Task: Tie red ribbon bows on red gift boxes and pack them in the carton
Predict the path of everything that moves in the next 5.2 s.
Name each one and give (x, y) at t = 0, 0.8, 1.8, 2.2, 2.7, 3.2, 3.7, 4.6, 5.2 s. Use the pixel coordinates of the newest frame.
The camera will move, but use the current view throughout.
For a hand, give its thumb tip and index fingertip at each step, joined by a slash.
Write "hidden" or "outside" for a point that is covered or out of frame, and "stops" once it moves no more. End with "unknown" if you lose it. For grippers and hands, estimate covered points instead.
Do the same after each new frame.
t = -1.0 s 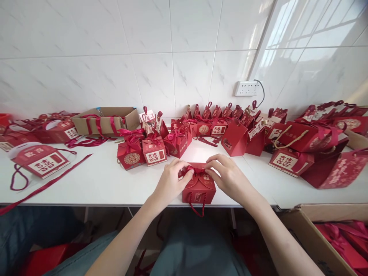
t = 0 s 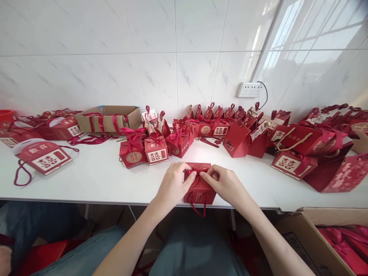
red gift box with ribbon bow: (200, 186) (199, 185) (198, 184) (198, 183) (199, 185) (206, 188) (186, 178) (195, 181) (195, 182)
left hand: (192, 172)/(191, 174) (192, 170)/(190, 175) (190, 170)/(184, 177) (187, 170)/(183, 180) (188, 173)/(179, 182) (205, 178)/(207, 177) (178, 167)/(181, 154) (183, 175)/(197, 167) (183, 167)/(177, 179)
right hand: (202, 172)/(210, 181) (201, 170)/(212, 182) (213, 173)/(216, 180) (213, 175)/(218, 184) (212, 176)/(219, 188) (214, 169)/(211, 177) (211, 183)/(216, 191) (207, 222)/(212, 228) (206, 163)/(210, 174)

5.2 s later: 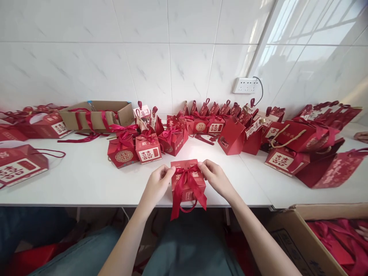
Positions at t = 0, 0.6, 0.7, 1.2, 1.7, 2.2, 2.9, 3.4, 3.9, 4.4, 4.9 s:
red gift box with ribbon bow: (187, 181) (189, 182) (189, 182) (189, 182) (190, 182) (191, 182) (192, 182) (192, 182) (193, 181) (216, 192) (215, 190)
left hand: (174, 166)/(168, 178) (173, 170)/(166, 184) (173, 169)/(166, 183) (175, 175)/(170, 186) (177, 187)/(170, 200) (186, 199)/(182, 211) (181, 189)/(176, 200) (162, 194)/(160, 200) (183, 164)/(181, 169) (216, 218)/(219, 223) (220, 220)/(223, 225)
right hand: (199, 161)/(203, 172) (200, 165)/(206, 177) (199, 165)/(205, 178) (211, 178)/(209, 184) (203, 192)/(202, 212) (206, 194)/(204, 212) (204, 200)/(200, 216) (215, 202)/(216, 214) (194, 195)/(212, 163) (215, 215)/(254, 182) (214, 216)/(251, 183)

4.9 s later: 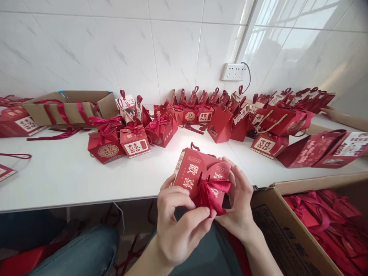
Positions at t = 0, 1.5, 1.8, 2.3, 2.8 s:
red gift box with ribbon bow: (202, 179) (205, 186) (224, 175) (277, 173) outside
left hand: (206, 206)/(209, 211) (180, 183)/(179, 189) (185, 164)/(183, 168) (207, 183)/(203, 165) (206, 185)/(204, 164)
right hand: (202, 203)/(236, 169) (210, 204)/(234, 171) (224, 200)/(255, 161) (326, 182)/(283, 169) outside

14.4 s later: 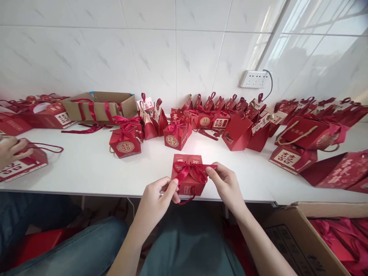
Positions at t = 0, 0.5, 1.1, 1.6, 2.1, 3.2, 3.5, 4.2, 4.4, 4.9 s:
red gift box with ribbon bow: (189, 176) (196, 178) (202, 183) (201, 183) (199, 179) stops
left hand: (178, 179)/(177, 194) (155, 171)/(151, 185) (202, 104)/(211, 111) (118, 128)/(104, 120) (192, 169)/(192, 169) (190, 162)/(192, 167) (191, 161)/(193, 166) (189, 159)/(189, 163) (190, 155)/(189, 158) (198, 163)/(195, 164)
right hand: (207, 166)/(208, 177) (232, 162)/(231, 170) (231, 100)/(229, 118) (337, 121)/(347, 124) (205, 167)/(199, 170) (205, 166)/(203, 167) (202, 168)/(204, 169) (201, 166)/(203, 168) (198, 166)/(202, 169) (202, 169)/(205, 172)

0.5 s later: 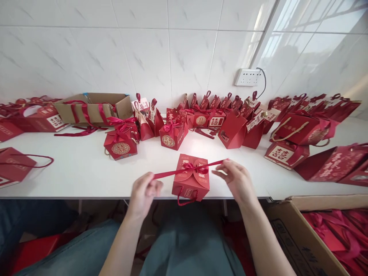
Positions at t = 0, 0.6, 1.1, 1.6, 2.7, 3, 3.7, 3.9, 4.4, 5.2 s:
left hand: (151, 172)/(147, 187) (192, 105)/(202, 112) (110, 131)/(95, 124) (188, 169)/(188, 169) (186, 162)/(188, 167) (186, 161)/(188, 166) (185, 159)/(185, 163) (185, 156)/(185, 158) (194, 163)/(191, 164) (174, 162)/(168, 169)
right hand: (227, 161)/(226, 168) (221, 100)/(221, 118) (323, 118)/(332, 121) (200, 167)/(195, 170) (201, 166)/(198, 167) (198, 168)/(199, 168) (197, 166)/(199, 168) (193, 166)/(198, 169) (197, 169)/(201, 171) (199, 171)/(200, 172)

